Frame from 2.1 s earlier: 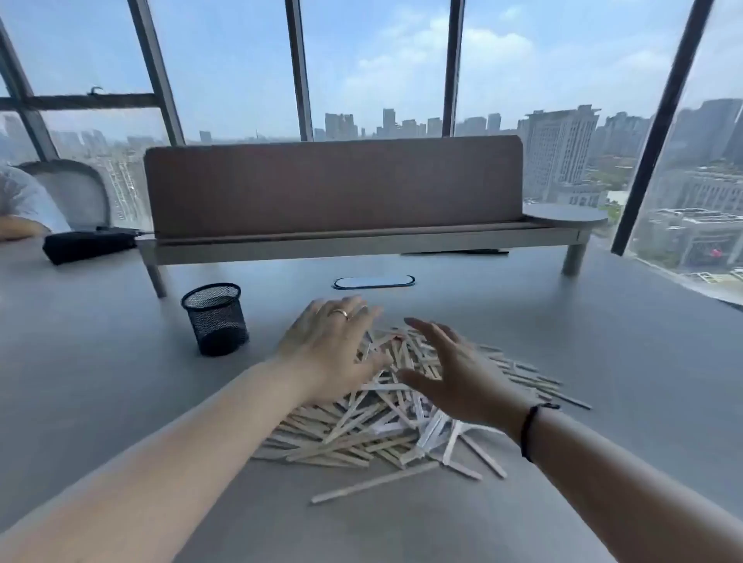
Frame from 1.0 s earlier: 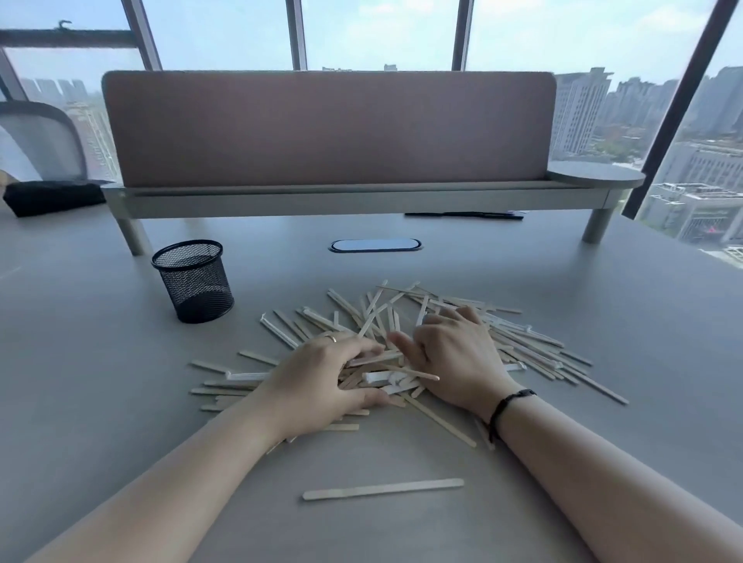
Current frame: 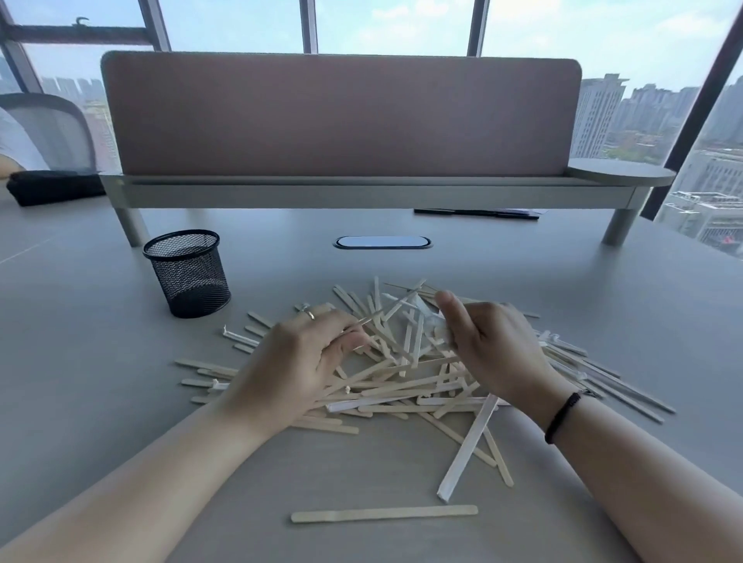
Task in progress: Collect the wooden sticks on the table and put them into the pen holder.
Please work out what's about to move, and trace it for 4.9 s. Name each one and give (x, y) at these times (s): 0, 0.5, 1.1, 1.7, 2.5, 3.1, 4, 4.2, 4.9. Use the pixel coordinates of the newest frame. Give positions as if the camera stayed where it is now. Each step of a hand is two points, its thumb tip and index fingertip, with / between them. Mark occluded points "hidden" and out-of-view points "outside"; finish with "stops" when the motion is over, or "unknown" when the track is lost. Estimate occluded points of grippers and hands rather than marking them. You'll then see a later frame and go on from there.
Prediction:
bunch of wooden and paper-wrapped sticks: (447, 319) (432, 335) (438, 341) (468, 290) (607, 255) (578, 284) (336, 141) (296, 143) (279, 134)
bunch of wooden sticks: (342, 334) (305, 302) (286, 324) (328, 369) (349, 340) (311, 306) (281, 283) (278, 279) (282, 285)
left hand: (363, 330)/(358, 334) (333, 308)/(313, 314) (324, 332)/(298, 318) (387, 403)/(351, 356) (340, 365)/(345, 350) (318, 316)/(319, 315) (324, 283)/(298, 322) (322, 290)/(304, 317) (324, 294)/(318, 312)
right hand: (442, 292)/(469, 350) (408, 336)/(467, 351) (418, 353)/(472, 355) (438, 282)/(442, 318) (611, 207)/(573, 250) (594, 250)/(553, 262) (295, 120)/(312, 172) (254, 130)/(300, 191) (244, 149)/(298, 173)

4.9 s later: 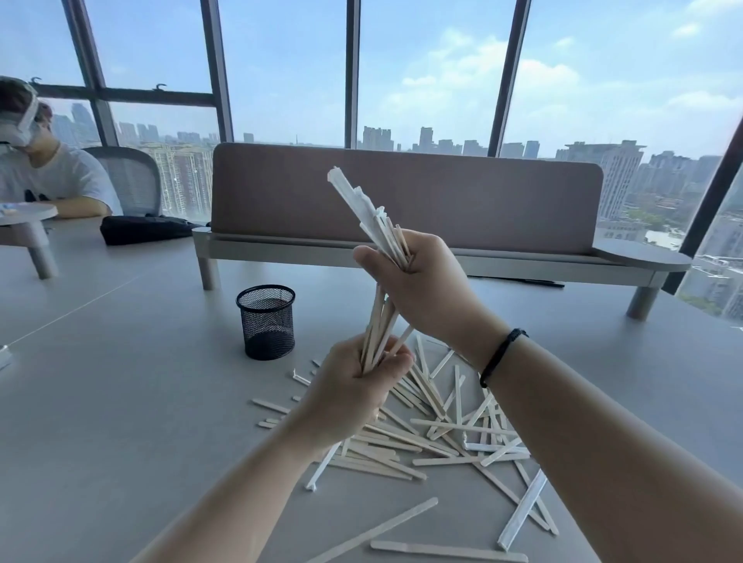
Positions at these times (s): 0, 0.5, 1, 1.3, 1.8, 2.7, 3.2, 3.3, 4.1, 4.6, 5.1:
bunch of wooden and paper-wrapped sticks: (389, 244) (373, 268) (446, 286) (444, 342) (443, 390) (392, 338) (352, 329) (339, 315) (277, 290) (273, 305) (272, 314)
bunch of wooden sticks: (371, 348) (367, 363) (350, 338) (343, 353) (358, 387) (237, 245) (260, 304) (258, 309) (256, 314) stops
left hand: (405, 358)/(398, 372) (415, 371)/(394, 393) (389, 325)/(359, 377) (386, 329)/(361, 371) (406, 355)/(372, 402) (223, 184)/(225, 234) (275, 240)/(271, 254) (276, 243)/(269, 247) (238, 237)/(248, 242) (257, 249)/(266, 248) (247, 244)/(257, 243)
right hand: (362, 250)/(401, 272) (348, 272)/(370, 301) (419, 240)/(409, 283) (412, 312)/(439, 356) (415, 342)/(426, 374) (365, 288)/(399, 316) (327, 282)/(356, 308) (315, 268)/(341, 296) (265, 229)/(257, 251) (263, 255)/(254, 263) (282, 231)/(275, 239)

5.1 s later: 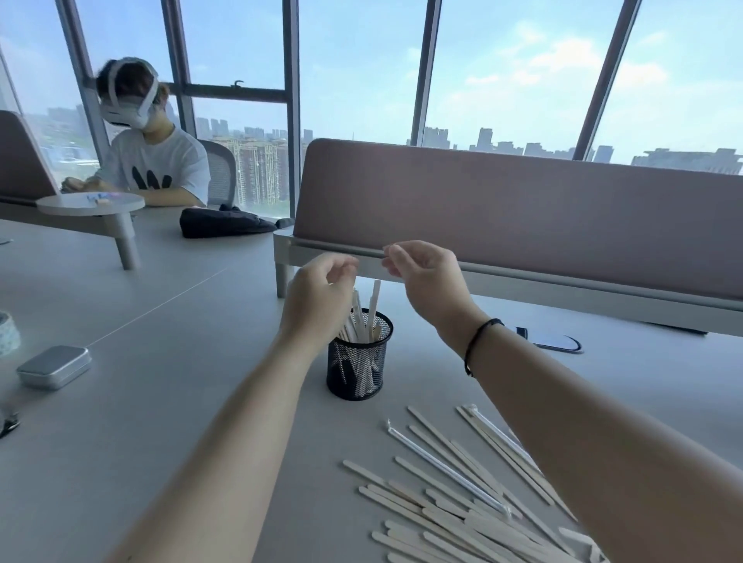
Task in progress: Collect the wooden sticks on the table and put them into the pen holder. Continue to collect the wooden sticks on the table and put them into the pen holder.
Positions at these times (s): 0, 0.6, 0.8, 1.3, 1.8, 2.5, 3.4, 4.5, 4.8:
bunch of wooden sticks: hidden hidden hidden (519, 519) (509, 497) (504, 489) (521, 498) (486, 454) (493, 447)
bunch of wooden sticks: hidden hidden outside (705, 529) (662, 511) (646, 502) (633, 493) (650, 481) (637, 463)
left hand: (349, 262)/(358, 260) (571, 552)/(541, 456) outside/(553, 474) outside/(549, 461) (584, 544)/(529, 472) (580, 527)/(505, 481) (602, 524)/(507, 498) (489, 393)/(505, 418) (512, 367)/(499, 420)
right hand: (392, 249)/(381, 258) (662, 447)/(661, 421) outside outside/(671, 461) (631, 527)/(622, 461) (611, 510)/(609, 468) (590, 489)/(627, 477) (616, 471)/(682, 508) (616, 463)/(650, 489)

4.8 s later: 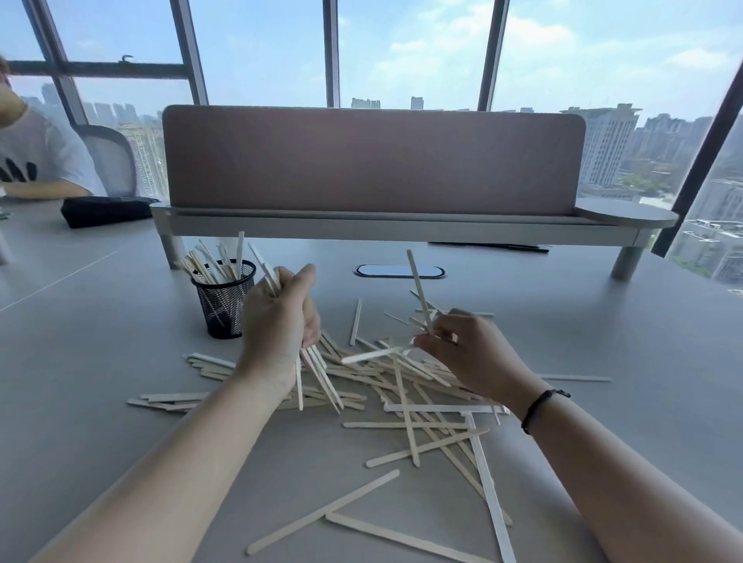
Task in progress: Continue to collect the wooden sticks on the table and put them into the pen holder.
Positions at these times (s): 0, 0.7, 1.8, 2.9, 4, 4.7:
bunch of wooden sticks: (296, 331) (316, 333) (314, 336) (324, 344) (330, 335) (329, 333)
bunch of wooden sticks: (432, 334) (445, 314) (450, 312) (445, 338) (455, 360) (438, 356)
left hand: (313, 272)/(293, 308) (340, 276)/(322, 333) (341, 279)/(319, 339) (368, 301)/(327, 349) stops
right hand: (416, 337)/(443, 351) (415, 300)/(436, 328) (419, 269)/(456, 305) (412, 284)/(441, 329) (412, 383)/(436, 373) (415, 361)/(435, 368)

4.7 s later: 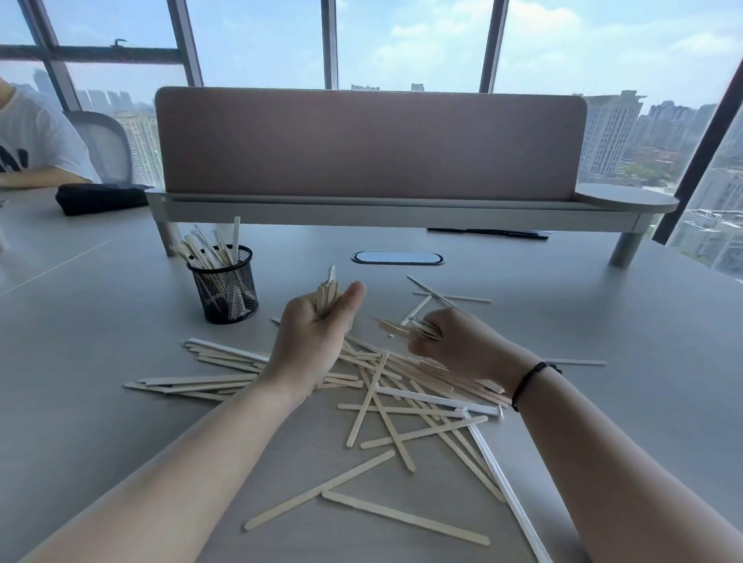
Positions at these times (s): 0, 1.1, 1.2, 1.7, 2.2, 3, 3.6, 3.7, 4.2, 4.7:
bunch of wooden sticks: (325, 316) (319, 327) (321, 325) (281, 309) (178, 296) (131, 296) (150, 291) (128, 269) (216, 251) (221, 268)
bunch of wooden sticks: (435, 340) (430, 325) (427, 326) (438, 310) (232, 192) (211, 261) (224, 272) stops
left hand: (361, 286)/(319, 330) (351, 287)/(319, 331) (354, 290)/(326, 332) (314, 266)/(285, 314) (208, 240)/(193, 292) (115, 240)/(135, 295) (128, 246)/(140, 283) (100, 229)/(119, 264) (214, 209)/(214, 211) (280, 214)/(284, 204)
right hand: (412, 345)/(432, 352) (391, 295)/(412, 322) (388, 299)/(412, 325) (409, 261)/(426, 308) (224, 141)/(237, 179) (201, 222)/(216, 243) (204, 199)/(219, 187) (237, 242)/(232, 234) (342, 383)/(339, 367) (352, 380)/(355, 342)

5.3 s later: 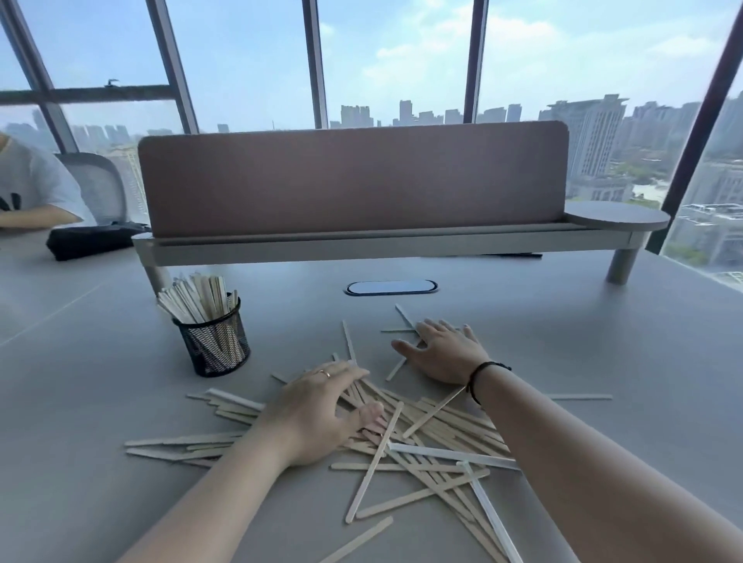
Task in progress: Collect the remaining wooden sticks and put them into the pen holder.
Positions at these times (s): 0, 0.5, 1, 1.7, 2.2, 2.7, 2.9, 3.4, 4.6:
bunch of wooden sticks: (267, 427) (260, 418) (281, 417) (309, 425) (319, 426) (315, 419) (317, 418) (328, 412) (329, 419)
bunch of wooden sticks: (435, 435) (429, 432) (456, 438) (419, 443) (431, 433) (437, 429) (443, 429) (459, 416) (442, 411)
flat wooden stick: hidden outside outside outside (411, 490) (411, 490) (396, 482) (409, 532) (409, 532)
left hand: (379, 405)/(368, 369) (381, 383)/(364, 362) (338, 387)/(330, 364) (355, 401)/(346, 377) (336, 496)/(343, 378) (328, 458)/(329, 384) (335, 452)/(335, 391) (345, 429)/(339, 383) (359, 413)/(345, 403)
right hand: (395, 339)/(415, 330) (389, 395)/(389, 364) (448, 437)/(448, 364) outside/(348, 423) outside/(433, 382) (486, 497)/(468, 374) (448, 516)/(458, 399) (457, 445)/(461, 393) (441, 424)/(459, 401)

